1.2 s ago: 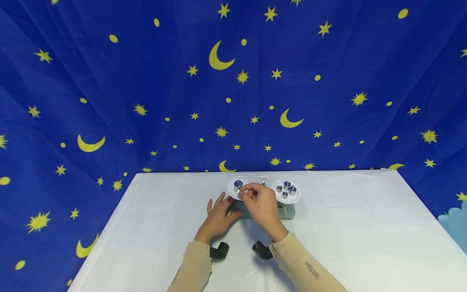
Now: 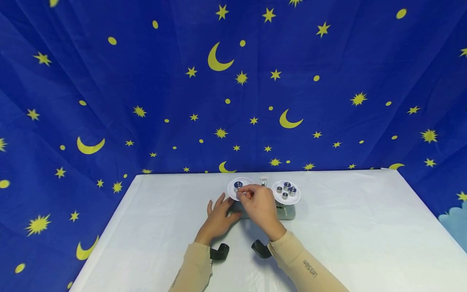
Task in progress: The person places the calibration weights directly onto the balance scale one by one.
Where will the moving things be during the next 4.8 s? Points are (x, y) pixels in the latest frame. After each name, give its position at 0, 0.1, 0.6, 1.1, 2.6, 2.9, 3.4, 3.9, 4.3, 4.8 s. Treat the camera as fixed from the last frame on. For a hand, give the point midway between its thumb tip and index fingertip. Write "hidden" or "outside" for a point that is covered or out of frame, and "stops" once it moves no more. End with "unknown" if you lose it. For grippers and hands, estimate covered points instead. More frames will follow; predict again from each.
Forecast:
right hand: (236, 192) (236, 192) (239, 192) (244, 199) (262, 226) (264, 228) (269, 227) (271, 231) stops

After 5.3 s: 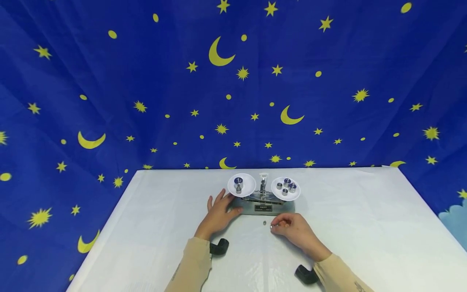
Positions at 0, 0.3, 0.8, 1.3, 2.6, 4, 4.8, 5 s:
small steel calibration weight: (272, 225) (272, 225) (270, 225) (264, 224) (259, 198) (252, 186) (248, 186) (246, 186)
right hand: (270, 228) (270, 227) (268, 227) (263, 225) (258, 200) (251, 187) (246, 185) (244, 185)

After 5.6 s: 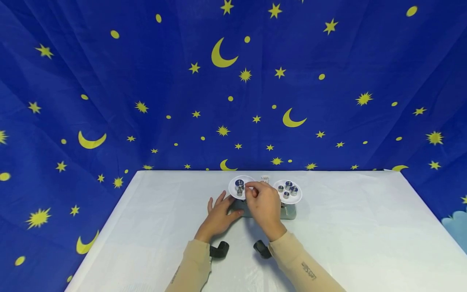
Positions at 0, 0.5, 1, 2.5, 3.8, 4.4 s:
right hand: (245, 187) (246, 186) (247, 186) (260, 212) (264, 222) (263, 224)

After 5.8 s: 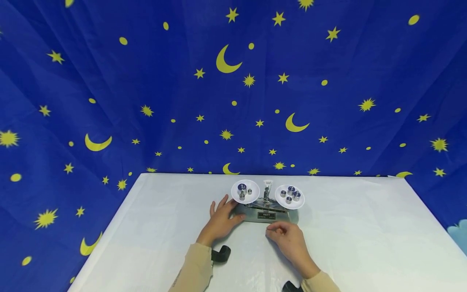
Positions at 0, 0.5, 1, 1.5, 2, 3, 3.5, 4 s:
tiny steel calibration weight: (267, 229) (267, 228) (267, 227) (265, 226) (263, 222) (258, 210) (256, 206) (253, 202)
right hand: (265, 231) (266, 230) (266, 229) (264, 227) (262, 223) (258, 213) (254, 208) (252, 204)

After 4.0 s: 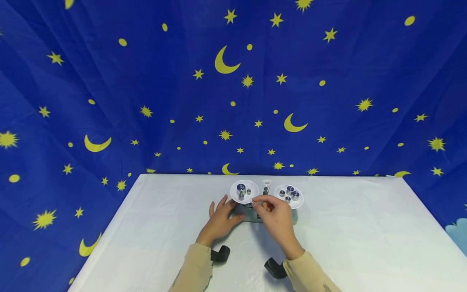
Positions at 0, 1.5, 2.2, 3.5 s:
right hand: (251, 204) (245, 197) (244, 195) unknown

